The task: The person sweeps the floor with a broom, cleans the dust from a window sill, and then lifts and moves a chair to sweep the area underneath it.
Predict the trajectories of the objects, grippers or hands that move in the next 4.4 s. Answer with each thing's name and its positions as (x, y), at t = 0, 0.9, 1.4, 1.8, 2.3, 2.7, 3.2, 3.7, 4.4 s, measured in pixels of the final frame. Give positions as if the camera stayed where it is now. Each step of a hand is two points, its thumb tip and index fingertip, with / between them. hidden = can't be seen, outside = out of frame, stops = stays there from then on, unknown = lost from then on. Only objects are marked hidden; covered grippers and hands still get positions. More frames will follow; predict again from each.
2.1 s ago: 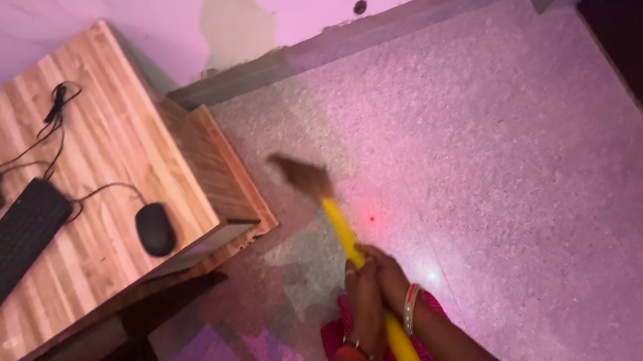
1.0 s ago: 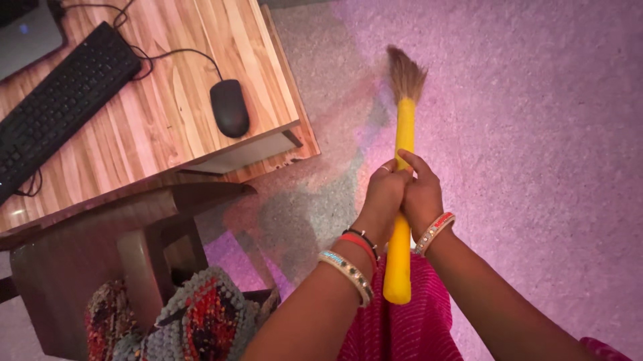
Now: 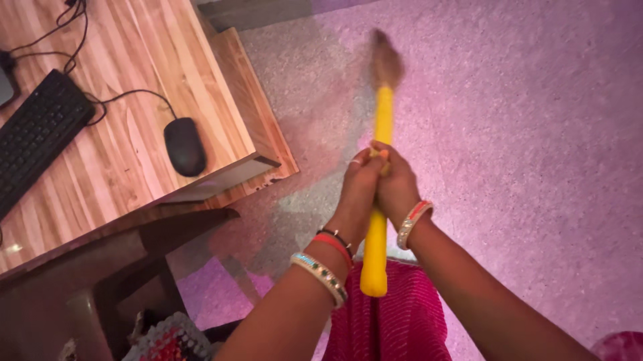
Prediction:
grass broom with yellow handle: (383, 134) (404, 131) (379, 128) (438, 115) (426, 120) (498, 104) (507, 116) (542, 79) (597, 82)
left hand: (382, 156)/(387, 153) (408, 165)/(407, 158) (401, 139)/(386, 145) (430, 147)/(422, 137) (441, 147)/(430, 139) (481, 143)/(458, 125) (521, 131)/(495, 131) (554, 110)/(530, 106) (579, 102)/(578, 112)
right hand: (375, 167)/(374, 148) (396, 167)/(396, 149) (386, 155)/(379, 143) (422, 152)/(420, 130) (427, 152)/(429, 131) (473, 139)/(478, 133) (507, 136)/(496, 132) (534, 110)/(523, 107) (569, 101)/(577, 99)

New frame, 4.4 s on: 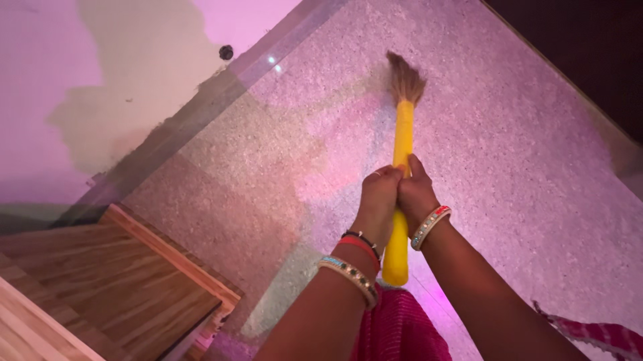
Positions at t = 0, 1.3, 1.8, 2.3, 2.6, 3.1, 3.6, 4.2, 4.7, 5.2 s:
grass broom with yellow handle: (403, 143) (385, 102) (443, 67) (450, 76) (474, 72) (421, 43) (500, 55) (510, 98) (540, 87) (590, 155)
left hand: (399, 169)/(405, 173) (377, 124)/(385, 128) (418, 94)/(426, 99) (430, 91)/(434, 102) (441, 86)/(446, 98) (424, 47)/(424, 61) (489, 41)/(478, 65) (526, 108)/(486, 101) (563, 135)/(498, 116) (592, 183)/(551, 168)
right hand: (391, 173)/(402, 155) (373, 129)/(386, 116) (415, 97)/(439, 88) (427, 91)/(433, 87) (439, 93)/(463, 92) (412, 67)/(405, 69) (467, 75)/(471, 84) (485, 116)/(481, 119) (498, 120)/(502, 118) (545, 155)/(551, 160)

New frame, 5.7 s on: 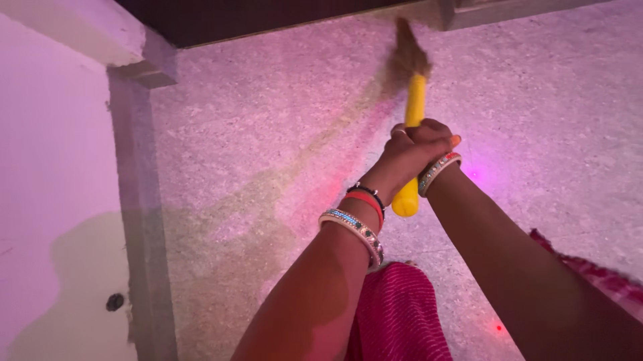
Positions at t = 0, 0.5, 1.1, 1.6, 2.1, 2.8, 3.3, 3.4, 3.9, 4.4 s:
grass broom with yellow handle: (415, 107) (442, 115) (551, 134) (560, 144) (571, 127) (615, 148) (586, 182) (604, 191) (592, 169) (642, 186)
left hand: (453, 139)/(413, 135) (510, 156)/(468, 135) (637, 189)/(572, 158) (627, 191)/(565, 164) outside/(592, 150) outside/(610, 175) (621, 232)/(576, 203) (629, 234)/(586, 200) outside/(585, 185) outside/(618, 197)
right hand: (392, 143)/(393, 142) (423, 151)/(422, 141) (517, 160)/(524, 152) (528, 166)/(531, 164) (537, 152)/(545, 149) (557, 170)/(568, 167) (539, 199)/(546, 198) (552, 200)/(559, 198) (559, 188)/(569, 185) (583, 190)/(594, 191)

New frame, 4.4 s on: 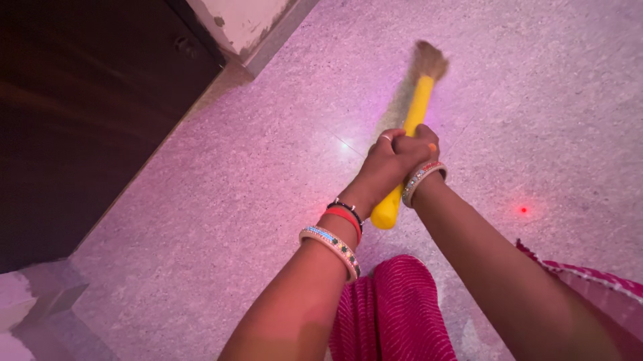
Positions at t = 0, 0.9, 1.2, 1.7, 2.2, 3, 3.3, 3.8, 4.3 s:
grass broom with yellow handle: (415, 115) (460, 81) (426, 95) (509, 71) (447, 82) (447, 42) (473, 33) (484, 27) outside
left hand: (431, 152)/(408, 134) (497, 118)/(453, 109) (488, 103)/(447, 111) (535, 91)/(507, 101) (492, 90)/(461, 97) (501, 48)/(450, 60) (521, 32)/(477, 48) (573, 15)/(502, 38) outside/(580, 5)
right hand: (394, 140)/(408, 129) (441, 117)/(443, 112) (430, 125)/(425, 111) (503, 91)/(489, 103) (445, 119)/(450, 99) (446, 81)/(452, 67) (463, 72)/(469, 60) (488, 64)/(487, 51) (571, 10)/(547, 29)

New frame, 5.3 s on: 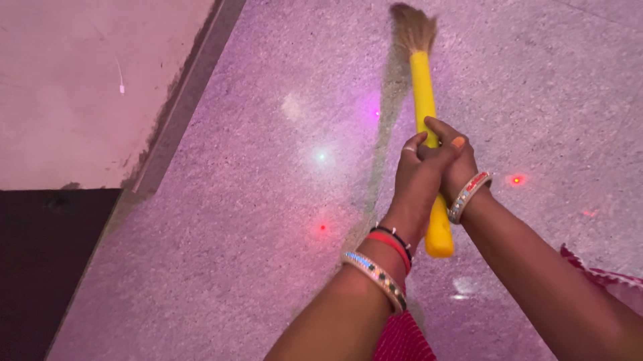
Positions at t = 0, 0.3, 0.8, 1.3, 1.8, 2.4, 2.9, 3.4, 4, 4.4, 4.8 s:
grass broom with yellow handle: (425, 104) (371, 129) (421, 98) (372, 95) (422, 35) (433, 50) (457, 15) (464, 36) (462, 37) (498, 32) outside
left hand: (456, 143)/(429, 134) (413, 153)/(395, 149) (450, 122)/(427, 121) (409, 115)/(383, 121) (452, 65)/(422, 68) (479, 64)/(441, 77) (520, 26)/(486, 41) (508, 45)/(477, 57) (513, 36)/(502, 62) (555, 24)/(523, 41) outside/(476, 30)
right hand: (425, 140)/(424, 123) (385, 167)/(380, 137) (430, 120)/(418, 112) (387, 133)/(376, 115) (420, 87)/(418, 62) (444, 81)/(429, 75) (468, 42)/(450, 31) (475, 50)/(460, 51) (474, 51)/(464, 38) (500, 53)/(483, 62) (483, 18)/outside

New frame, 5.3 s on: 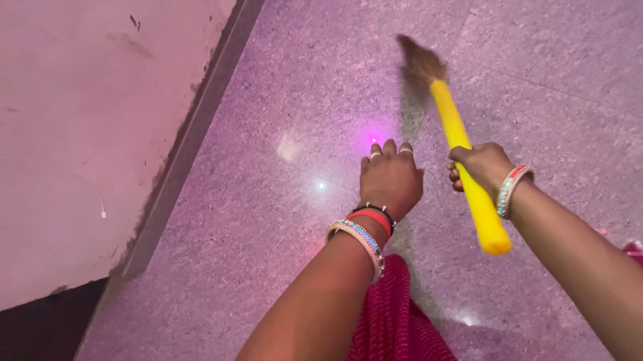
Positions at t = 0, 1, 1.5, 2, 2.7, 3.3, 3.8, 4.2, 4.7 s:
grass broom with yellow handle: (455, 129) (442, 100) (386, 109) (408, 70) (502, 30) (451, 51) (496, 21) (446, 27) outside
left hand: (418, 175)/(403, 149) (394, 135)/(388, 122) (381, 139)/(371, 123) (372, 114)/(368, 86) (430, 89)/(425, 57) (425, 83)/(418, 60) (440, 64)/(433, 40) (443, 51)/(436, 31) (448, 1)/outside
right hand: (449, 158)/(451, 166) (429, 129)/(436, 129) (387, 138)/(388, 116) (413, 122)/(401, 96) (502, 79)/(516, 54) (471, 65)/(483, 88) (505, 63)/(514, 37) (464, 57)/(462, 44) (492, 20)/outside

